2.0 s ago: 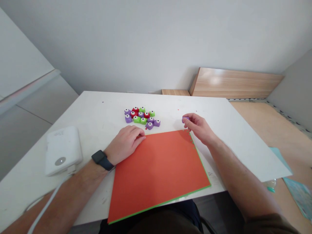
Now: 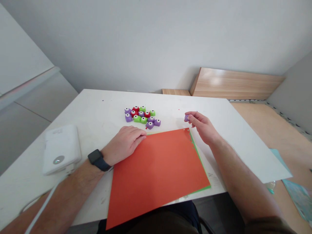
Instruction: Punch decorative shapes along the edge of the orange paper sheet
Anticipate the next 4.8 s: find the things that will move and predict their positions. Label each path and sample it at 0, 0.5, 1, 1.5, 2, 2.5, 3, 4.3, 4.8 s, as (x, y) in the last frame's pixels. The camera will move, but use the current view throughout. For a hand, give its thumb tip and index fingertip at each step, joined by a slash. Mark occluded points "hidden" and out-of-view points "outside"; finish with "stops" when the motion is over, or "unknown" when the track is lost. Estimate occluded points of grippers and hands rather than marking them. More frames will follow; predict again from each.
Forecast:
orange paper sheet: (156, 169) (156, 169) (156, 167) stops
purple craft punch: (187, 118) (187, 121) (189, 122) (190, 124) (190, 129) (191, 128) (190, 128) (187, 130) (188, 129)
right hand: (189, 116)/(185, 115) (188, 116)/(184, 118) (189, 121)/(187, 119) (191, 123)/(189, 123) (190, 129)/(188, 128) (190, 129)/(189, 127) (190, 128)/(189, 127) (187, 130)/(186, 126) (186, 131)/(189, 124)

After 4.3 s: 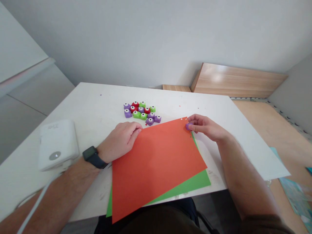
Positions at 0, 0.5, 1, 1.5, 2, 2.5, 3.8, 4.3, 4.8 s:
purple craft punch: (188, 127) (189, 126) (189, 124) (188, 125) (187, 126) (187, 126) (194, 118) (196, 115) (197, 112)
right hand: (188, 127)/(187, 123) (187, 128)/(190, 122) (186, 126)/(196, 123) (184, 127)/(194, 123) (183, 128)/(194, 125) (183, 127)/(193, 126) (191, 120)/(191, 115) (195, 117)/(194, 113) (195, 111)/(197, 108)

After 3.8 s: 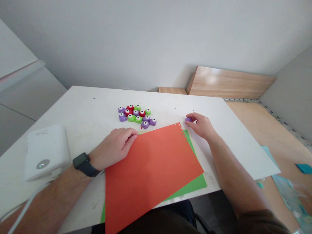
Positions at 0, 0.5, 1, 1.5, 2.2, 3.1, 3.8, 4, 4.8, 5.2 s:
orange paper sheet: (150, 169) (150, 170) (149, 169) (149, 162) (150, 159) (149, 157) (149, 157) (149, 159) (147, 166) (149, 170)
purple craft punch: (189, 120) (191, 117) (192, 114) (188, 119) (185, 123) (185, 123) (186, 126) (192, 118) (208, 114) (205, 114)
left hand: (137, 137)/(137, 139) (136, 137)/(137, 139) (136, 136)/(137, 138) (134, 133)/(134, 135) (133, 131)/(132, 133) (132, 130)/(131, 132) (132, 130)/(132, 132) (132, 131)/(132, 133) (135, 135)/(135, 137) (135, 135)/(136, 138)
right hand: (187, 122)/(187, 118) (190, 120)/(189, 115) (190, 114)/(191, 111) (188, 117)/(187, 117) (184, 123)/(183, 121) (185, 123)/(183, 123) (186, 126)/(183, 125) (191, 117)/(191, 116) (206, 111)/(209, 111) (169, 118)/(170, 115)

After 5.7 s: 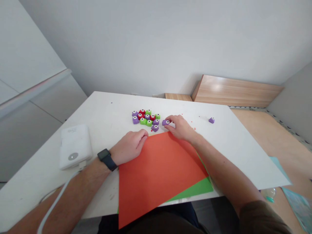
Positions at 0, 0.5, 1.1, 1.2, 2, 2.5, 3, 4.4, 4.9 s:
orange paper sheet: (160, 172) (159, 167) (159, 166) (158, 165) (159, 161) stops
purple craft punch: (166, 123) (197, 124) (196, 128) (195, 128) (193, 132) (193, 132) (193, 132) (195, 130) (197, 129)
right hand: (166, 125)/(166, 122) (199, 120)/(194, 123) (197, 124)/(196, 131) (196, 125)/(195, 130) (194, 130)/(192, 134) (194, 130)/(193, 135) (195, 130)/(193, 135) (197, 126)/(196, 135) (198, 125)/(194, 133)

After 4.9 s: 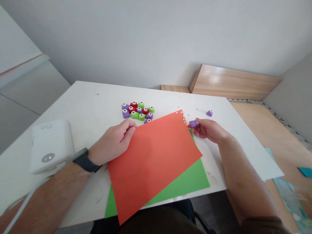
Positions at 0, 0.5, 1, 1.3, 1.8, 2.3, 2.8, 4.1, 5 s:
right hand: (195, 119)/(190, 127) (192, 124)/(193, 123) (192, 123)/(195, 121) (193, 121)/(194, 119) (192, 125)/(190, 122) (193, 125)/(190, 126) (191, 127)/(189, 126) (191, 127)/(189, 127) (189, 130)/(188, 126)

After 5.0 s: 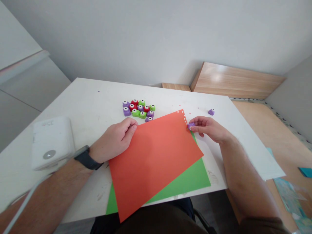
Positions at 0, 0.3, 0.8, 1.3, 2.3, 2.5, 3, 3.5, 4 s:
right hand: (191, 129)/(189, 125) (190, 128)/(188, 126) (188, 131)/(185, 127) (187, 133)/(185, 129) (185, 132)/(185, 130) (186, 132)/(185, 130) (185, 131)/(185, 129) (185, 130)/(186, 129) (190, 127)/(188, 125)

